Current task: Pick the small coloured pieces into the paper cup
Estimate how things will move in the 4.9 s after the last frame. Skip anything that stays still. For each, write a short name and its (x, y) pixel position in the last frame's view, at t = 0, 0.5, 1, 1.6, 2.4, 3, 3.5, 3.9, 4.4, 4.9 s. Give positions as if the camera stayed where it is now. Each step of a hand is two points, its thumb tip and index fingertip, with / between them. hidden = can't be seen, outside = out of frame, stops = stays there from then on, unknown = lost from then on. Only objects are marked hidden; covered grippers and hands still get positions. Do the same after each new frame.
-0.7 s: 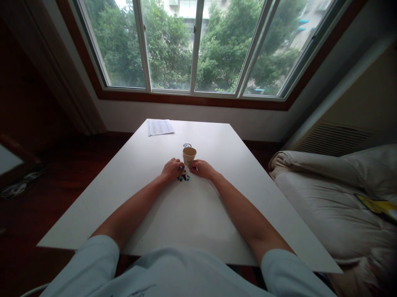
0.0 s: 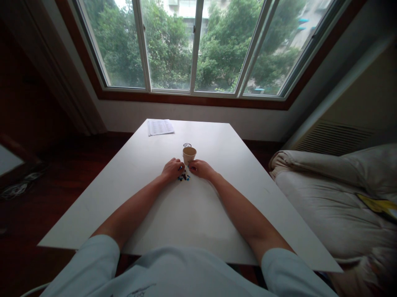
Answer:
small coloured piece: (189, 167) (191, 153) (193, 149) (193, 149) hidden hidden hidden hidden hidden hidden
left hand: (184, 168)/(184, 169) (184, 169)/(185, 170) (185, 169)/(185, 170) (185, 170)/(185, 171) (186, 169)/(187, 168) (185, 170)/(191, 166) (185, 168)/(189, 166) (186, 168)/(189, 167) (186, 168)/(189, 167) (174, 161)/(178, 161)
right hand: (191, 169)/(191, 170) (192, 154)/(193, 155) (194, 150)/(194, 151) (194, 149)/(194, 150) (197, 169)/(198, 167) (199, 165)/(197, 164) stops

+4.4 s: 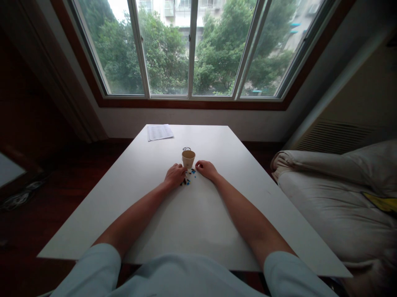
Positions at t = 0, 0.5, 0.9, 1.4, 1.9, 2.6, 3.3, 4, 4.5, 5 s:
left hand: (185, 172)/(188, 171) (173, 166)/(177, 166) (173, 167)/(177, 167) (175, 169)/(180, 169) (175, 169)/(180, 169) (174, 168)/(178, 169) (170, 169)/(178, 169) (170, 168)/(177, 168) (174, 166)/(176, 166) (176, 168)/(176, 166)

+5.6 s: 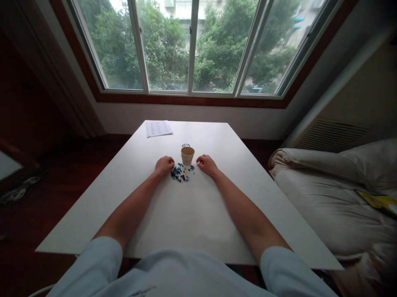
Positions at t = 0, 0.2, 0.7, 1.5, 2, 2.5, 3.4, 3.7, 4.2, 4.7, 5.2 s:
small coloured piece: hidden hidden hidden hidden hidden hidden hidden hidden (195, 165) (197, 157) (194, 148)
right hand: (200, 164)/(197, 163) (198, 165)/(196, 164) (197, 166)/(195, 166) (201, 164)/(198, 163) (200, 165)/(198, 164) (199, 163)/(198, 163) (196, 165)/(195, 164) (196, 164)/(195, 165) (196, 164)/(195, 165) (199, 158)/(198, 158) (197, 150)/(195, 148)

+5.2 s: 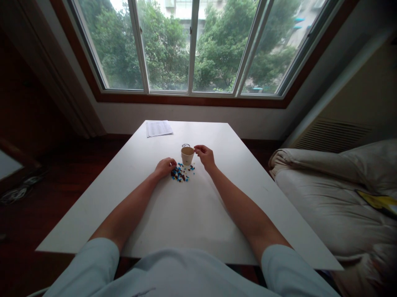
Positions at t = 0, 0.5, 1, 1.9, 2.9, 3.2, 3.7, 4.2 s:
small coloured piece: hidden hidden hidden (196, 161) (198, 151) (197, 151) (194, 149) hidden
left hand: (175, 166)/(176, 166) (174, 167)/(178, 165) (174, 165)/(174, 165) (174, 165)/(174, 165) (174, 164)/(176, 165) (174, 164)/(176, 165) (172, 163)/(175, 163) (173, 158)/(175, 156)
right hand: (197, 150)/(195, 148) (201, 153)/(198, 151) (195, 163)/(194, 162) (197, 160)/(196, 160) (200, 149)/(199, 148) (199, 149)/(198, 148) (198, 149)/(196, 147) (206, 151)/(204, 150)

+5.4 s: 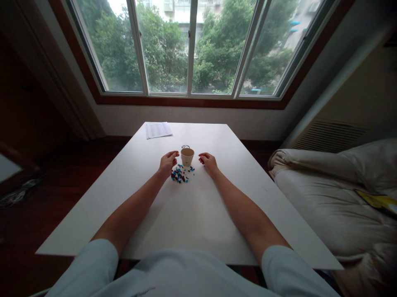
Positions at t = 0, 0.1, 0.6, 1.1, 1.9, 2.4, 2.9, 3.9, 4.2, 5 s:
small coloured piece: hidden hidden hidden hidden hidden (176, 166) (176, 163) (181, 154) (185, 152) hidden
left hand: (177, 153)/(178, 152) (179, 153)/(180, 151) (176, 153)/(179, 153) (176, 164)/(177, 164) (175, 167)/(178, 167) (176, 167)/(177, 167) (176, 163)/(177, 163) (182, 153)/(181, 153) (183, 152)/(184, 153) (180, 151)/(184, 151)
right hand: (202, 157)/(200, 156) (202, 157)/(199, 156) (200, 159)/(197, 158) (191, 169)/(189, 169) (191, 169)/(190, 168) (191, 170)/(190, 169) (192, 169)/(191, 169) (198, 163)/(196, 162) stops

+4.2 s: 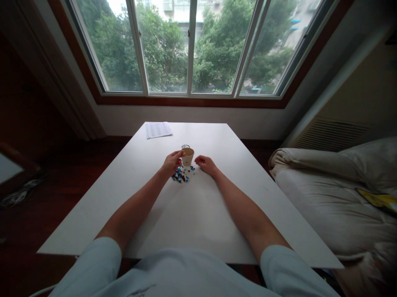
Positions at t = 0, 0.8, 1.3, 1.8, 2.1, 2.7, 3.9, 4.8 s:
small coloured piece: (195, 161) (194, 162) (198, 155) (192, 152) hidden hidden hidden hidden
left hand: (183, 152)/(184, 152) (180, 151)/(184, 151) (176, 158)/(179, 159) (180, 161)/(181, 162) (180, 162)/(181, 164) (175, 176)/(172, 174) (182, 181)/(182, 180) (184, 181)/(183, 179)
right hand: (198, 163)/(195, 162) (198, 163)/(195, 162) (203, 155)/(200, 153) (198, 151)/(195, 148) (197, 152)/(194, 152) (191, 178)/(194, 176) (191, 176)/(188, 175) (196, 162)/(195, 162)

